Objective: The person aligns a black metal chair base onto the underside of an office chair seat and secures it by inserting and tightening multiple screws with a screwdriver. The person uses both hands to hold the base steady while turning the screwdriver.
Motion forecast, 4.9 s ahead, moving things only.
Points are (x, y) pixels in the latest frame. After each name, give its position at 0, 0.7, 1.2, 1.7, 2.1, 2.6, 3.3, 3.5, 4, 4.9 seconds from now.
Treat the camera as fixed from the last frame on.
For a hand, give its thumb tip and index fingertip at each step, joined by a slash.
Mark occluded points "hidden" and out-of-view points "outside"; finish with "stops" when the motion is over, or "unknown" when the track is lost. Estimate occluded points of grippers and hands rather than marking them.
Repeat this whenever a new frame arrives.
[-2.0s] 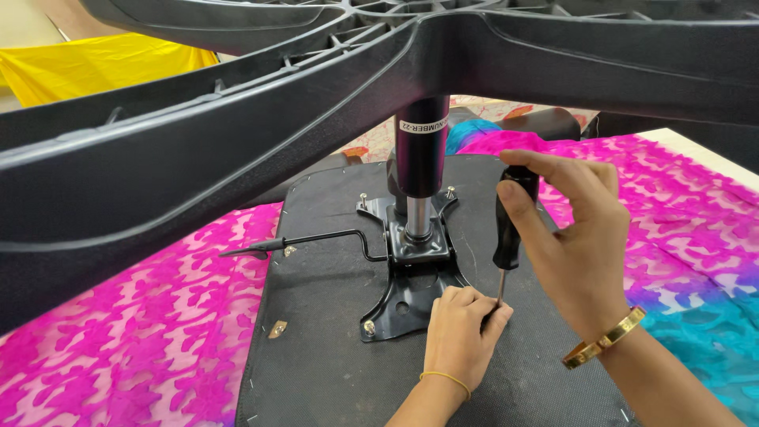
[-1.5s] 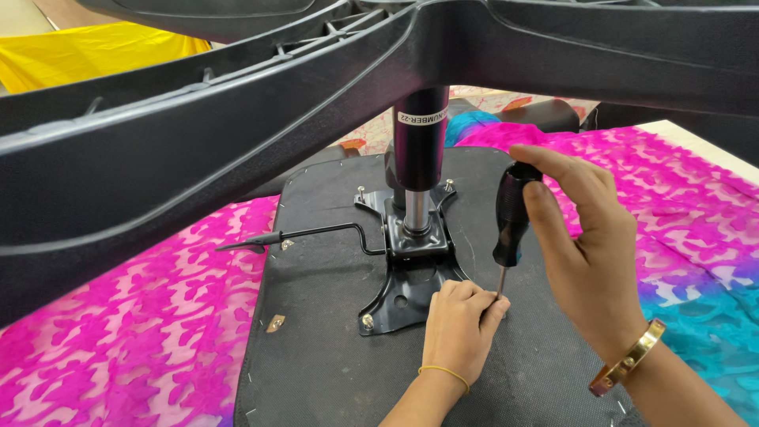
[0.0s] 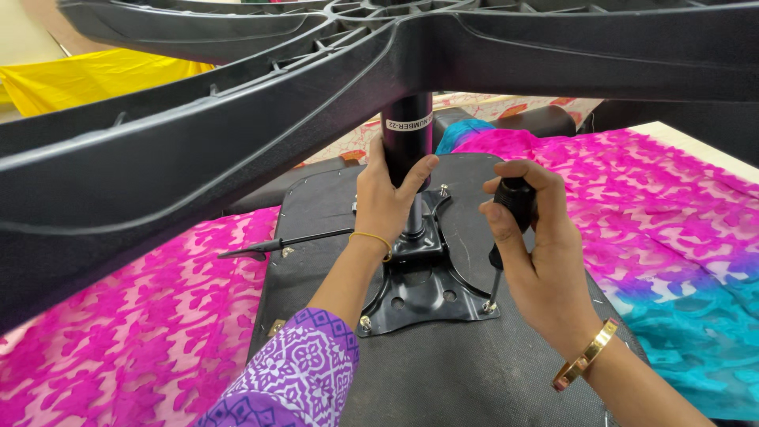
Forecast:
black-handled screwdriver: (506, 235) (495, 231) (510, 227) (509, 230) (507, 228) (506, 226) (496, 229) stops
black five-leg chair base: (363, 66) (354, 77) (356, 95) stops
left hand: (433, 157)/(398, 130) (423, 162)/(373, 137) (503, 307)/(487, 287) (491, 305)/(484, 293) stops
right hand: (487, 209)/(502, 173) (495, 196)/(508, 166) (531, 187)/(526, 163) (521, 191)/(527, 167) (485, 182)/(521, 164) (487, 190)/(509, 157) (488, 193)/(500, 167) (517, 191)/(497, 167) (499, 187)/(503, 170) (477, 191)/(488, 166)

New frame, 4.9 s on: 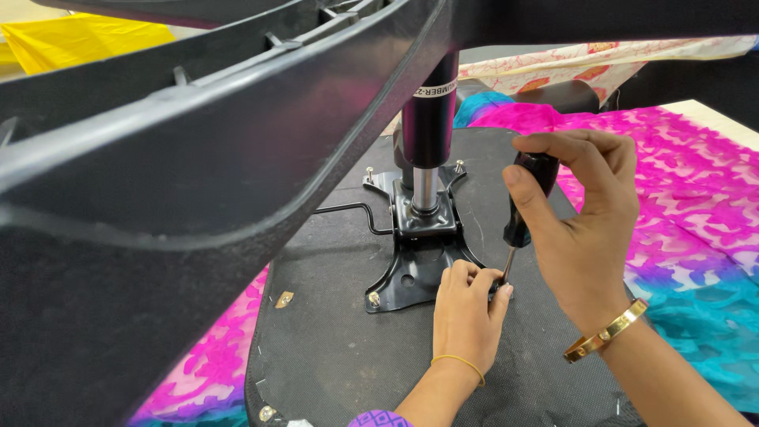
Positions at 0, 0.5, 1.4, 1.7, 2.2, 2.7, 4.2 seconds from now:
right hand: (506, 168)/(521, 141) (509, 167)/(528, 145) (517, 166)/(523, 135) (539, 162)/(534, 128) (522, 169)/(526, 135) (543, 163)/(549, 133) (543, 153)/(562, 133)

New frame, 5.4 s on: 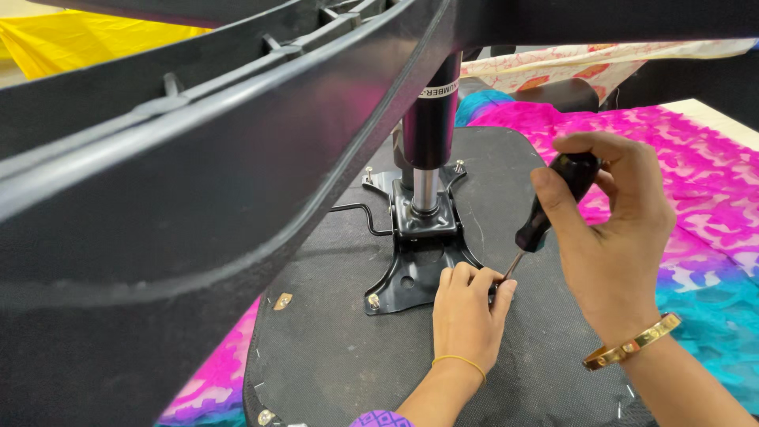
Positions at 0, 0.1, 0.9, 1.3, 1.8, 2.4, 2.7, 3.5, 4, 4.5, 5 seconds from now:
black-handled screwdriver: (544, 215) (542, 217) (526, 211) (530, 211) (529, 210) (531, 208) (534, 213) (538, 214) (532, 219) (539, 218) (526, 214)
right hand: (538, 174)/(564, 144) (538, 173)/(560, 143) (540, 176)/(545, 147) (554, 176)/(548, 140) (557, 175)/(549, 143) (557, 174)/(557, 146) (541, 172)/(567, 144) (537, 176)/(547, 140) (527, 180)/(549, 144) (528, 172)/(569, 143) (542, 186)/(538, 139)

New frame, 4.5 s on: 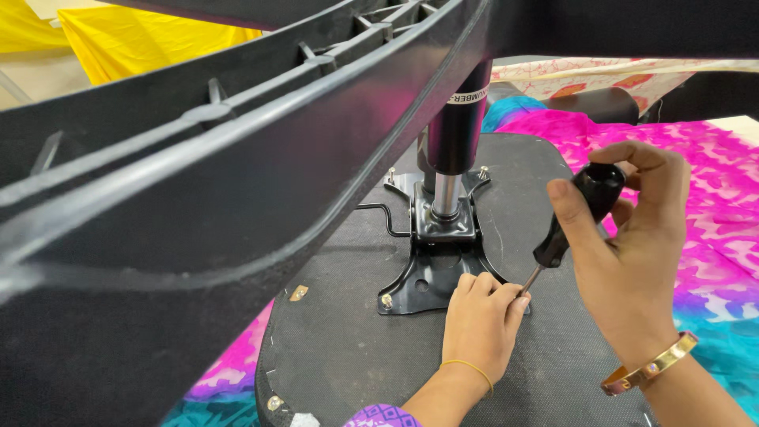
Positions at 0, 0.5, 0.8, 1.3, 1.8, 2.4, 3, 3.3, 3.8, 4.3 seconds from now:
black-handled screwdriver: (562, 230) (550, 224) (555, 229) (562, 218) (560, 221) (567, 224) (573, 226) (570, 224) (565, 228) (579, 230)
left hand: (526, 300)/(522, 294) (525, 300)/(522, 291) (532, 300)/(525, 291) (586, 238)/(547, 209) (585, 247)/(541, 175) (597, 256)/(558, 187) (587, 254)/(555, 189) (599, 260)/(564, 180) (595, 260)/(557, 164) (601, 261)/(577, 176)
right hand: (555, 182)/(600, 155) (569, 197)/(569, 149) (533, 194)/(570, 159) (601, 172)/(598, 149) (573, 186)/(604, 160) (597, 190)/(618, 171) (597, 205)/(614, 170) (597, 192)/(616, 161) (598, 208)/(595, 178) (603, 211)/(602, 170)

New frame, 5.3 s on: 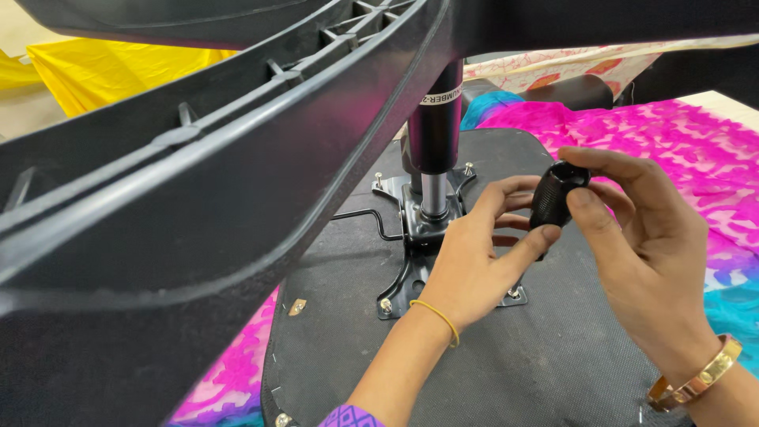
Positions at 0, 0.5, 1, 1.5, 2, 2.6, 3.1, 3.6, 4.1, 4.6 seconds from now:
left hand: (561, 236)/(538, 183) (561, 249)/(539, 208) (565, 247)/(545, 225) (568, 249)/(541, 229) (567, 250)/(544, 236) (559, 250)/(542, 237) (553, 247)/(536, 231) (553, 243)/(533, 233) (555, 246)/(529, 243) (557, 253)/(535, 246)
right hand: (578, 204)/(583, 165) (575, 206)/(576, 168) (566, 201)/(603, 167) (557, 198)/(572, 167) (543, 196)/(585, 158) (553, 194)/(559, 161) (533, 187)/(575, 156) (525, 191)/(567, 148) (529, 190)/(554, 153) (533, 196)/(551, 152)

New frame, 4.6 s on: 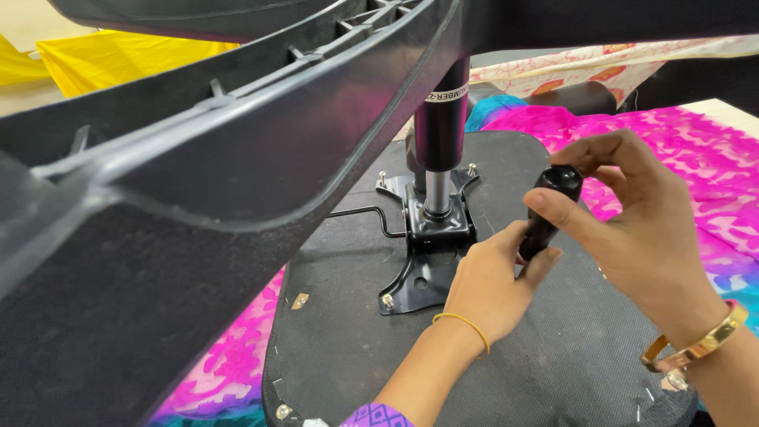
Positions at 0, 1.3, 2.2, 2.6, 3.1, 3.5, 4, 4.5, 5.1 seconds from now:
black-handled screwdriver: (541, 225) (565, 224) (545, 221) (548, 214) (557, 220) (552, 221) (556, 220) (565, 217) (557, 217)
left hand: (559, 253)/(538, 246) (516, 327)/(500, 282) (514, 329)/(509, 292) (513, 327)/(508, 293) (513, 329)/(508, 294) (514, 331)/(509, 295) (529, 310)/(510, 266) (594, 231)/(556, 189) (582, 235)/(550, 197)
right hand: (537, 196)/(555, 154) (562, 178)/(596, 155) (562, 207)/(544, 158) (563, 184)/(569, 140) (553, 183)/(611, 155) (561, 205)/(560, 154) (556, 188)/(572, 147) (615, 189)/(581, 149) (584, 201)/(578, 159)

